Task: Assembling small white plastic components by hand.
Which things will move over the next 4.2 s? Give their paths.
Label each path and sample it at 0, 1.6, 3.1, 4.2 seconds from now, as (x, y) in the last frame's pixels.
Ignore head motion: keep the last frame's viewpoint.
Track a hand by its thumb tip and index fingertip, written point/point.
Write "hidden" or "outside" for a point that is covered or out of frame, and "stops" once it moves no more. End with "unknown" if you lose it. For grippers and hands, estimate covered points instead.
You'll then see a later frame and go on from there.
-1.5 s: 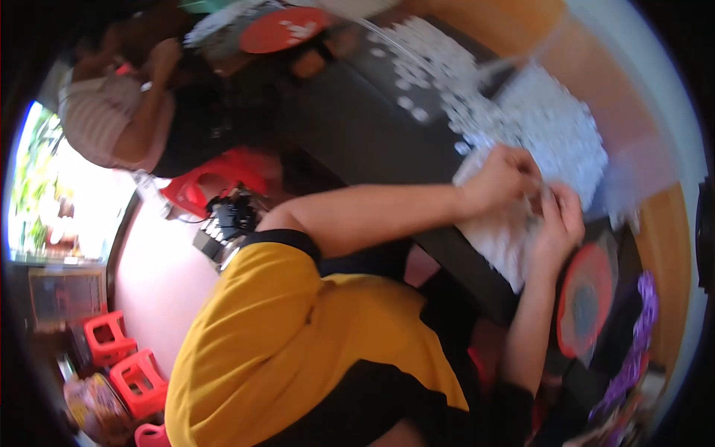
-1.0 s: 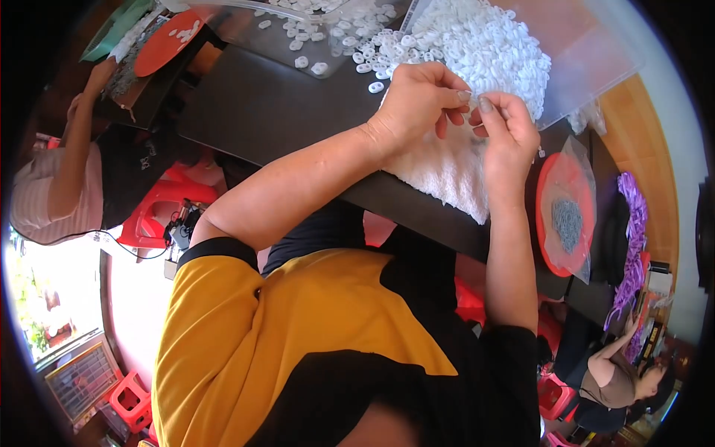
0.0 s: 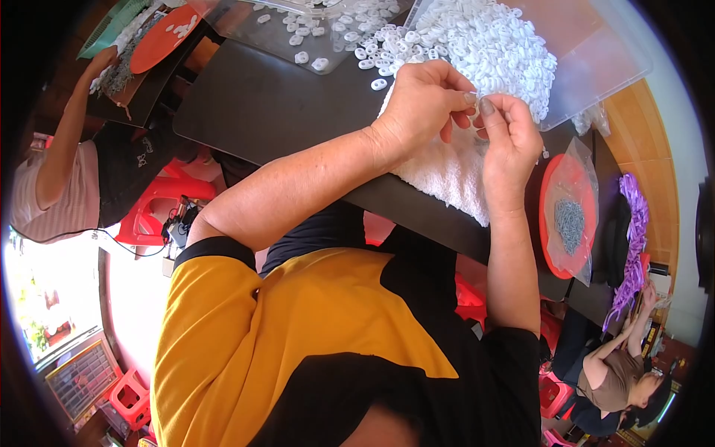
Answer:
left hand: (471, 99)/(468, 97) (469, 96)/(469, 97) (467, 99)/(466, 100) (458, 75)/(458, 77)
right hand: (485, 102)/(483, 102) (484, 101)/(483, 100) (485, 105)/(486, 101) (467, 117)/(471, 115)

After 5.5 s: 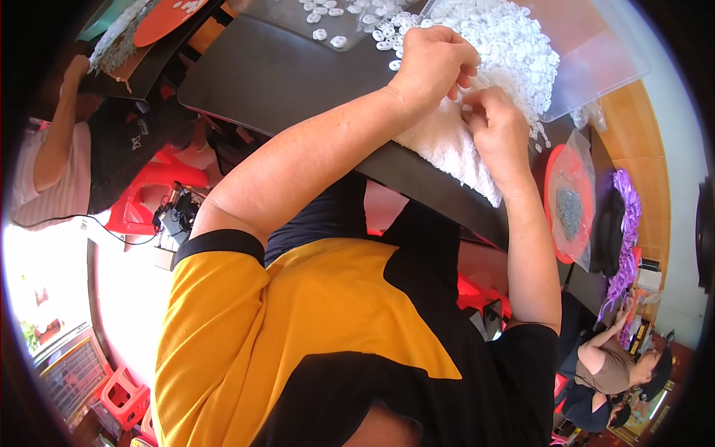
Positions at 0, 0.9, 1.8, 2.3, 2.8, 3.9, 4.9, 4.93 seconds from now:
left hand: (474, 58)/(471, 61) (480, 77)/(477, 78) (476, 91)/(488, 85) (477, 97)/(487, 94) (477, 94)/(482, 95) (485, 94)/(483, 98) (496, 109)/(489, 103) (496, 109)/(489, 102)
right hand: (473, 111)/(470, 105) (505, 90)/(499, 81) (506, 92)/(502, 79) (512, 93)/(509, 80) (507, 94)/(505, 80) stops

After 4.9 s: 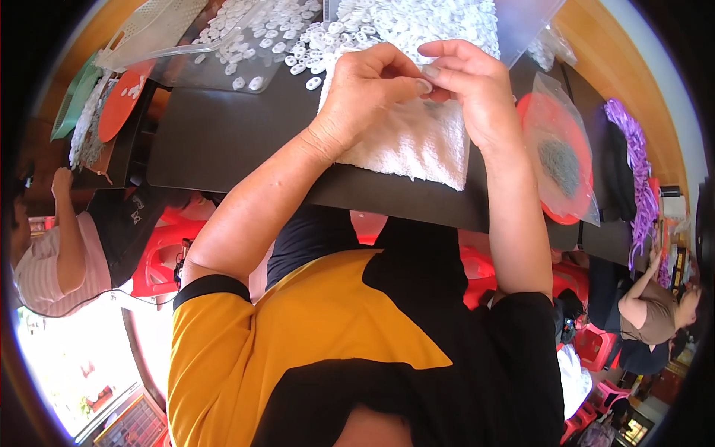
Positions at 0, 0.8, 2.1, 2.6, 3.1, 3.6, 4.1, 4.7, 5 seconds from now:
white oval plastic shell: (427, 76) (411, 65) (403, 61) (408, 67) (413, 70) (408, 69) (412, 72) (412, 67) (423, 65)
left hand: (425, 85)/(417, 81) (402, 68)/(407, 66) (388, 60)/(396, 58) (393, 63)/(401, 63) (400, 67)/(404, 65) (395, 65)/(399, 64) (396, 65)/(405, 65) (397, 58)/(401, 58) (410, 57)/(412, 57)
right hand: (438, 69)/(426, 52) (488, 93)/(484, 86) (439, 80)/(434, 73) (447, 74)/(446, 67) (439, 77)/(437, 71) (443, 78)/(441, 71) (450, 77)/(446, 73) (456, 80)/(454, 73) unknown

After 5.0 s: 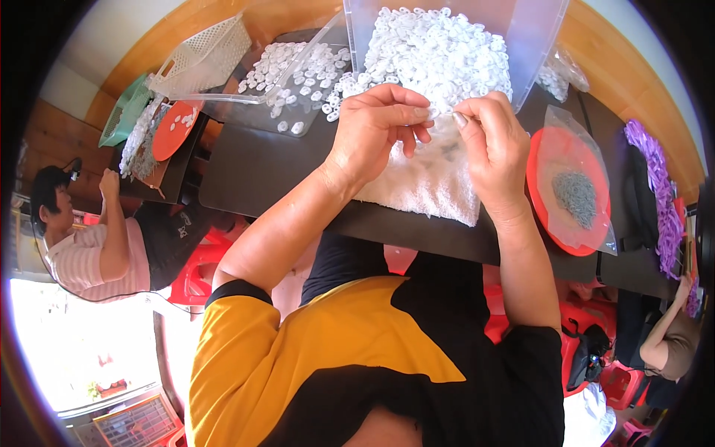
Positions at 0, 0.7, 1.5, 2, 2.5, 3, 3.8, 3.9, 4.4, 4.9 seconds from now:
white oval plastic shell: (432, 113) (451, 104) hidden hidden hidden hidden hidden hidden hidden hidden
white oval plastic shell: hidden hidden hidden hidden hidden (429, 133) (427, 135) (427, 135) (426, 136) (458, 107)
left hand: (420, 107)/(423, 106) (441, 98)/(445, 95) (426, 127)/(427, 123) (429, 116)/(424, 116) (425, 102)/(428, 98) (420, 87)/(423, 84) (418, 81)/(419, 81) (417, 80)/(418, 81) (414, 85)/(417, 83) (422, 89)/(425, 91)

